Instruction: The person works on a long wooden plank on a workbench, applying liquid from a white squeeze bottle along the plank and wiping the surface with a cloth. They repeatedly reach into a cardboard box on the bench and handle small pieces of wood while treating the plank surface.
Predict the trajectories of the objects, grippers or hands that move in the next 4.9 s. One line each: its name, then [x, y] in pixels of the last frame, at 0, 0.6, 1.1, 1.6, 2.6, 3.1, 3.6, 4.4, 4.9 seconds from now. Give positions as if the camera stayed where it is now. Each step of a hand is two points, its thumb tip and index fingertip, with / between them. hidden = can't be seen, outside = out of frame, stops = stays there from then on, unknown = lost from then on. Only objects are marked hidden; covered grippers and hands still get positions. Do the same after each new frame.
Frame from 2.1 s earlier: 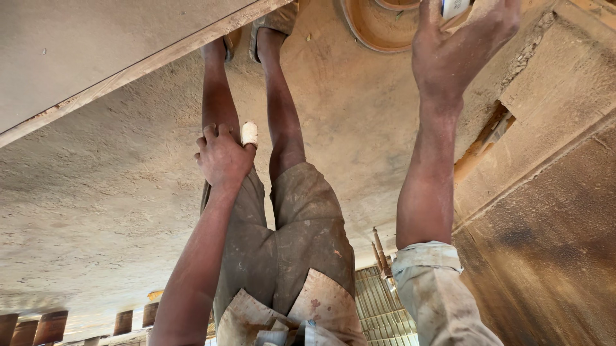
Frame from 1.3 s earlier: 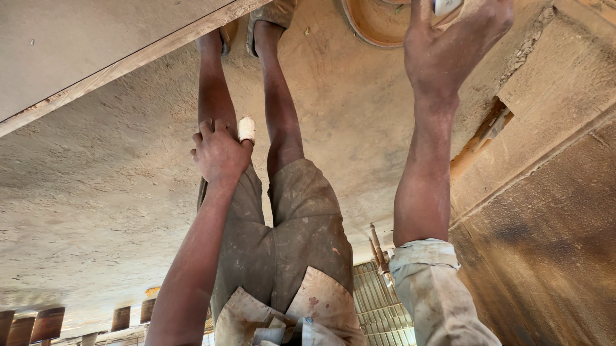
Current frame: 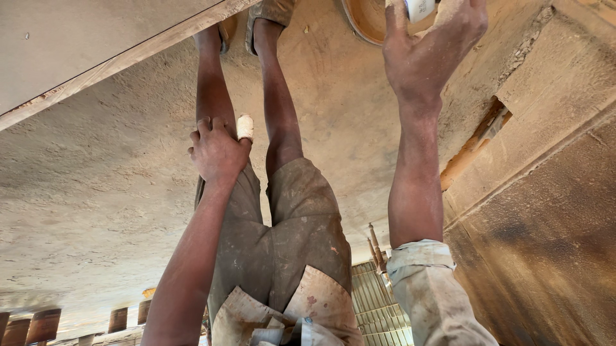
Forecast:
white squeeze bottle with blue label: [421, 8] [423, 6] outside outside outside outside outside outside outside
left hand: [245, 141]/[221, 124] [244, 140]/[221, 123] [242, 140]/[219, 124] [242, 140]/[222, 123] [238, 141]/[219, 125] [273, 129]/[252, 116] [293, 132]/[270, 115] [289, 140]/[270, 126] [286, 138]/[267, 127]
right hand: [388, 15]/outside [395, 15]/outside outside outside outside outside outside outside outside

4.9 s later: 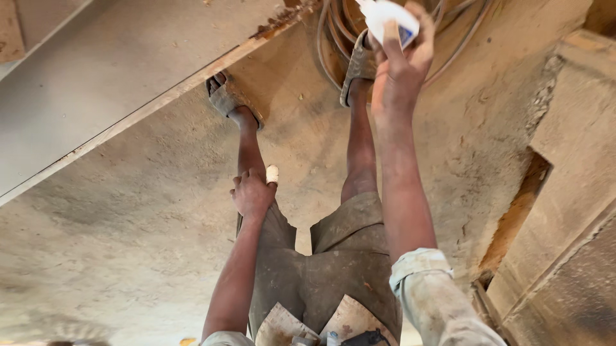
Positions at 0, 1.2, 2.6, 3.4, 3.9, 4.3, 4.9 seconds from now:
white squeeze bottle with blue label: [391, 23] outside outside stops
left hand: [272, 184]/[256, 175] [219, 189]/[211, 178] [231, 189]/[219, 179] [218, 206]/[212, 193] [223, 201]/[214, 188] [204, 192]/[192, 174] [145, 205]/[137, 183]
right hand: [382, 32]/[403, 10] [19, 122]/outside outside [226, 76]/[227, 68] [262, 67]/[286, 54] [250, 89]/[265, 73] [268, 59]/[277, 56]

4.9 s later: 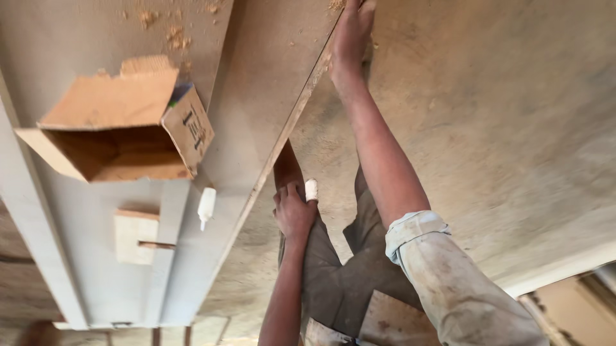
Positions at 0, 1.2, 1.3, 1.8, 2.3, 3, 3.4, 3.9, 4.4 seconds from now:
white squeeze bottle with blue label: [206, 205] [206, 205] [206, 205] [206, 205] [206, 205] [248, 172] [392, 56] [400, 36] [391, 43]
left hand: [313, 201]/[297, 187] [298, 200]/[289, 185] [297, 200]/[289, 184] [297, 201]/[289, 184] [300, 199]/[289, 186] [295, 196]/[279, 187] [307, 196]/[293, 180] [311, 197]/[296, 180] [312, 197]/[295, 180]
right hand: outside [363, 16]/[371, 2] [350, 20]/outside [327, 63]/[350, 7] [226, 201]/[190, 186] [257, 185]/[254, 165] [375, 65]/[398, 50] [379, 45]/[404, 25] [374, 53]/[396, 38]

